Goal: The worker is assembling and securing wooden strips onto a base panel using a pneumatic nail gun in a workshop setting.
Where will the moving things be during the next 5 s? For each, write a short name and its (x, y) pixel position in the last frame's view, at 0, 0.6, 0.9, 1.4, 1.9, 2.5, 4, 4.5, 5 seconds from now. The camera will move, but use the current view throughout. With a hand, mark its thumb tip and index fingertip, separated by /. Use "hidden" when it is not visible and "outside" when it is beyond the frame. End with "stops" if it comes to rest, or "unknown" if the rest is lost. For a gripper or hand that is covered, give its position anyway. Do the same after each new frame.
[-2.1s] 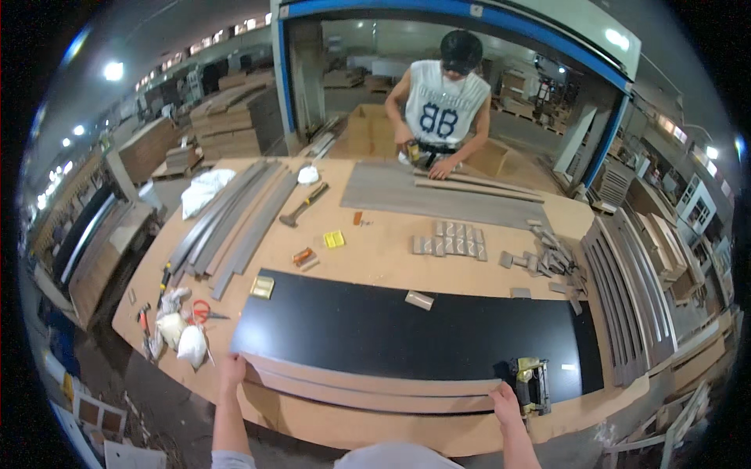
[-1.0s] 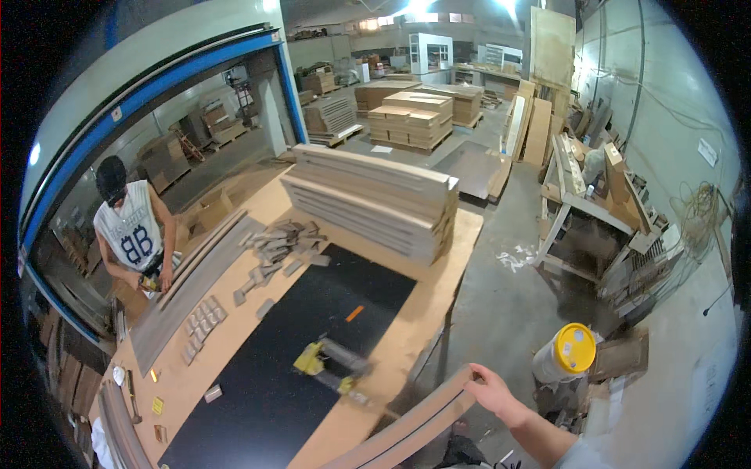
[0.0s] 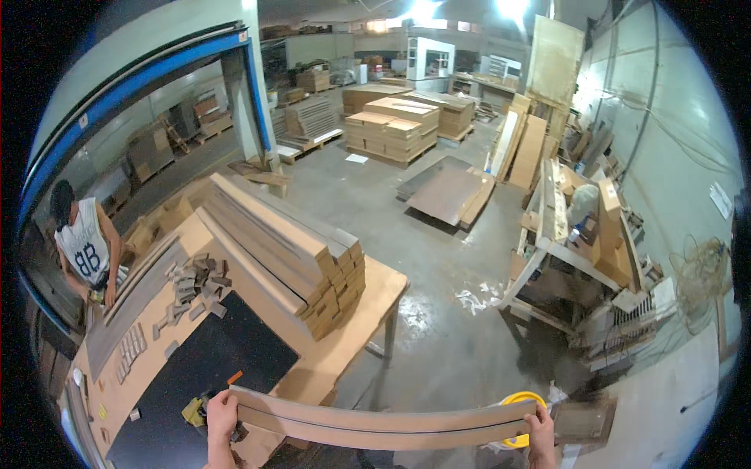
assembled wooden strip: (385, 421) (368, 372) (366, 368) (314, 367) (282, 366) (257, 310) (259, 249) (260, 246) (259, 252)
assembled wooden strip: (385, 441) (376, 387) (371, 383) (311, 381) (277, 379) (255, 354) stops
left hand: (233, 397)/(234, 394) (242, 424)/(242, 425) (234, 399)/(233, 397) (210, 342)/(211, 345) (189, 344)/(189, 345) (170, 275)/(175, 273) (262, 234)/(256, 238) (262, 231)/(255, 234) (257, 239)/(252, 237)
right hand: (527, 418)/(530, 404) (483, 316)/(480, 310) (489, 328)/(489, 323) (451, 386)/(451, 376) (413, 381)/(414, 377) (441, 372)/(443, 355) (335, 307)/(346, 297) (315, 305)/(337, 288) (318, 310)/(334, 285)

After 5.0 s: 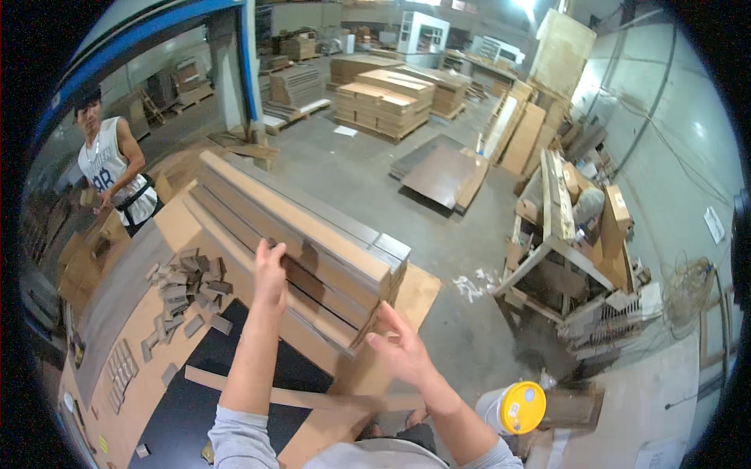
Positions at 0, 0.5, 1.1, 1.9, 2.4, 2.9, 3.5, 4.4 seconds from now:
assembled wooden strip: (305, 399) (325, 402) (284, 359) (264, 241) (284, 228) (271, 221) (285, 230) (319, 224)
left hand: (280, 246)/(267, 239) (251, 397)/(233, 390) (230, 334)/(241, 330) (264, 214)/(263, 218) (284, 207)/(253, 211) (285, 199)/(253, 210) (301, 234)/(278, 238) (378, 467)/outside
right hand: (372, 337)/(385, 305) (450, 397)/(454, 386) (484, 395)/(476, 385) (392, 306)/(395, 302) (401, 329)/(411, 308) (370, 322)/(387, 294) (396, 447)/(375, 435) (520, 417)/(508, 424)

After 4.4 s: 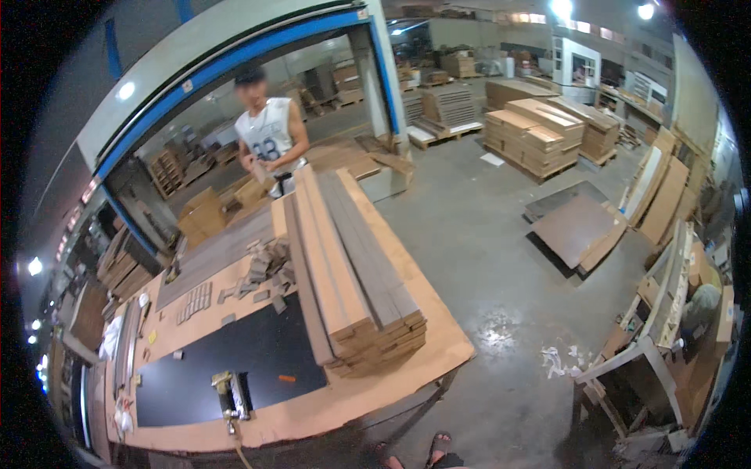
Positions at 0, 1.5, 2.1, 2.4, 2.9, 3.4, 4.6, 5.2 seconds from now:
left hand: outside/(313, 468) outside outside outside (148, 437)/(143, 432) stops

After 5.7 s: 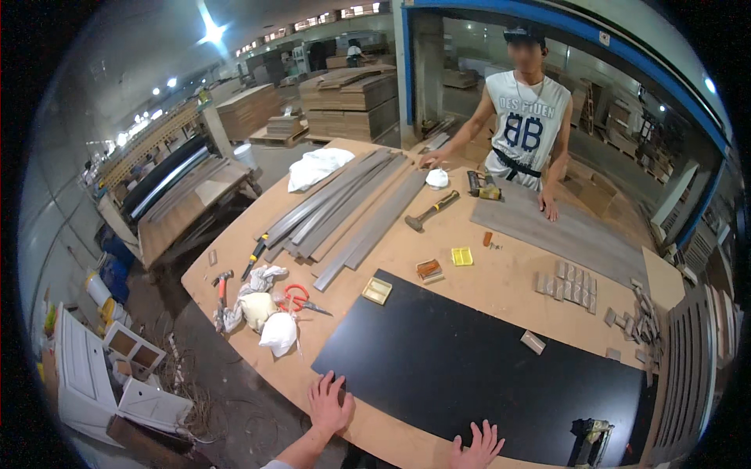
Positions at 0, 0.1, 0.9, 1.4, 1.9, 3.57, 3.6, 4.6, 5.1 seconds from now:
left hand: (349, 396)/(342, 379) (350, 397)/(343, 381) (329, 248)/(316, 231) (326, 243)/(313, 229) (300, 236)/(285, 227) (313, 238)/(304, 233) (313, 238)/(304, 232) (333, 253)/(318, 236) (329, 256)/(317, 241)
right hand: (469, 436)/(482, 424) (460, 439)/(477, 425) (458, 424)/(482, 418) stops

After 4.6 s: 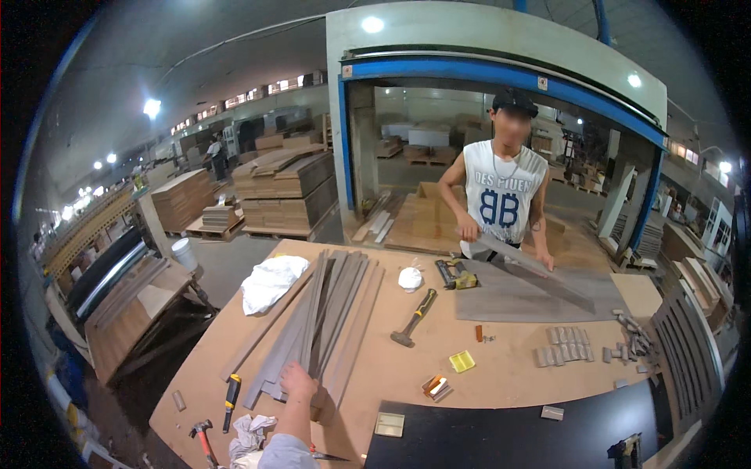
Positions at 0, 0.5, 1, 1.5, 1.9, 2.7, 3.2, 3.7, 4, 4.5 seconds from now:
gray and tan wooden strip: hidden hidden hidden hidden hidden (333, 460) (343, 466) outside outside outside
gray and tan wooden strip: (312, 322) (310, 325) (311, 326) (314, 326) (319, 343) (320, 455) (326, 457) outside outside outside
left hand: (316, 383)/(294, 366) (313, 387)/(294, 372) (313, 384)/(295, 371) (316, 386)/(297, 371) (332, 399)/(322, 389) outside outside outside outside outside
right hand: outside outside outside outside outside outside outside (572, 464)/(543, 462) outside outside

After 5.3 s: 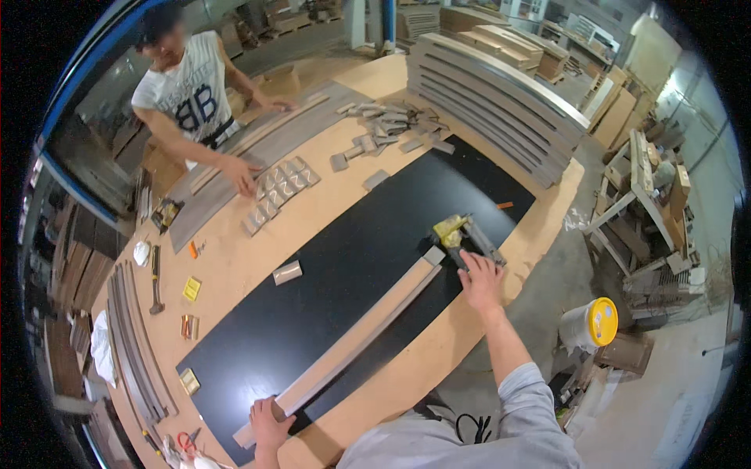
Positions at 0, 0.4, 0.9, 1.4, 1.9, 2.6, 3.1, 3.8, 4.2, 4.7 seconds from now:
gray and tan wooden strip: (358, 347) (361, 349) (363, 373) (358, 373) (362, 377) (356, 380) stops
gray and tan wooden strip: (350, 340) (345, 342) (341, 359) (331, 360) (331, 360) (342, 365) stops
gray and tan wooden strip: hidden hidden (335, 325) (335, 325) (335, 325) (335, 325) (322, 338) (313, 342) (307, 348) (307, 348)
gray and tan wooden strip: hidden hidden (332, 336) (332, 336) (332, 336) (332, 336) (332, 336) (332, 336) (306, 368) (301, 373)
yellow pneumatic nail gun: (469, 242) (475, 223) stops
left hand: (293, 421)/(273, 400) (318, 409)/(284, 386) (303, 422)/(276, 405) (285, 447)/(248, 447) (246, 449)/(246, 452) (237, 439)/(229, 439) (234, 414)/(236, 416) (238, 417)/(229, 417) (233, 417)/(236, 424) (244, 417)/(232, 419)
right hand: (465, 273)/(466, 253) (425, 283)/(425, 259) (418, 314)/(417, 285) (442, 304)/(438, 283) (435, 290)/(439, 276) (426, 271)/(433, 259) (423, 258)/(433, 250) (408, 254)/(415, 251) (432, 252)/(439, 254) (424, 259)/(429, 250)

